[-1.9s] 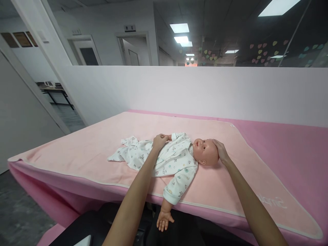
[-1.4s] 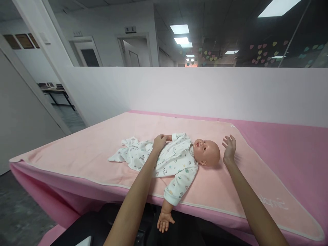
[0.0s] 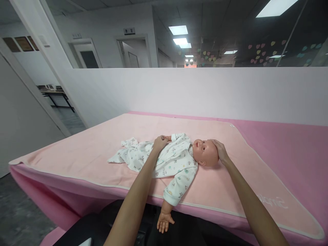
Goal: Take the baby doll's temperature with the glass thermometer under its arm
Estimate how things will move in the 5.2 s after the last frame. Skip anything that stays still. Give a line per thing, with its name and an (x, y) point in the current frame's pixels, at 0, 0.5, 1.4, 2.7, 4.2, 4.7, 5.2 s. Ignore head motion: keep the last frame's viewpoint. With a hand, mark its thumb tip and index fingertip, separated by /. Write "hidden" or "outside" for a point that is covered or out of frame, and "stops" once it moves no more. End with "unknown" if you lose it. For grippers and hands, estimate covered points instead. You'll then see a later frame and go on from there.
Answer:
right hand: (212, 140)/(208, 142) (212, 140)/(208, 143) (213, 139)/(209, 141) (210, 144)/(207, 140) (212, 140)/(208, 141) (215, 139)/(211, 138) (219, 137)/(214, 137)

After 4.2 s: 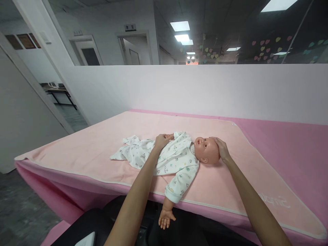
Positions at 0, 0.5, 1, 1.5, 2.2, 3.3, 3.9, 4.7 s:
left hand: (173, 136)/(168, 141) (173, 136)/(169, 140) (166, 133)/(169, 138) (172, 137)/(168, 134) (174, 136)/(169, 140) (171, 134)/(172, 137) (168, 135)/(169, 132) (168, 137)/(168, 135)
right hand: (214, 138)/(209, 139) (216, 137)/(212, 137) (220, 136)/(215, 135) (215, 137)/(209, 140) (215, 137)/(211, 137) (217, 137)/(213, 136) (214, 138)/(209, 142) (227, 135)/(227, 131)

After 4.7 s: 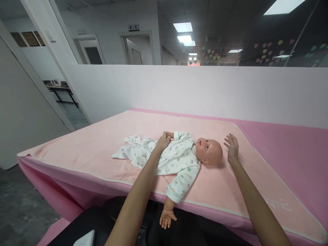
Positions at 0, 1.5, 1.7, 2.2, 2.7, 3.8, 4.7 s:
glass thermometer with blue end: hidden hidden hidden hidden hidden (203, 149) (221, 180)
left hand: (169, 137)/(170, 135) (185, 140)/(187, 140) (189, 147)/(192, 145) (181, 134)/(183, 135) (183, 135)/(184, 135) (189, 144)/(190, 145) (186, 145)/(189, 143)
right hand: (229, 136)/(229, 132) (216, 138)/(210, 142) (217, 139)/(212, 139) (184, 141)/(187, 146) unknown

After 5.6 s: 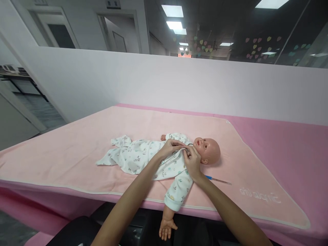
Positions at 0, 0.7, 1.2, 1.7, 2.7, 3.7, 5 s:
left hand: (185, 147)/(186, 147) (181, 149)/(184, 148) (181, 147)/(184, 148) (179, 148)/(183, 150) (181, 144)/(183, 146) (176, 154)/(177, 155) (174, 156)/(178, 149)
right hand: (186, 150)/(182, 147) (185, 151)/(182, 148) (187, 150)/(182, 147) (186, 151)/(184, 151) (184, 150)/(183, 149) (178, 157)/(177, 156) (178, 153)/(176, 153)

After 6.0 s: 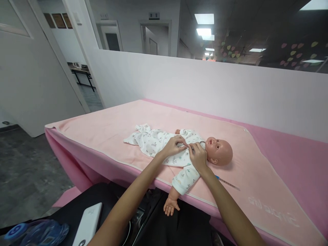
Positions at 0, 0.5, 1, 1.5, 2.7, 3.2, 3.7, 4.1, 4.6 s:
left hand: (187, 147)/(187, 148) (176, 151)/(182, 145) (173, 152)/(176, 147) (170, 144)/(174, 143) (173, 148)/(175, 147) (172, 148)/(174, 147) (171, 148)/(172, 149) (165, 143)/(164, 148) (174, 147)/(174, 147)
right hand: (190, 146)/(188, 148) (191, 147)/(188, 147) (178, 149)/(175, 150) (179, 148)/(177, 147) (179, 146)/(177, 146) (178, 146)/(176, 146) (177, 146)/(177, 148) (179, 146)/(178, 149) (179, 145)/(179, 149)

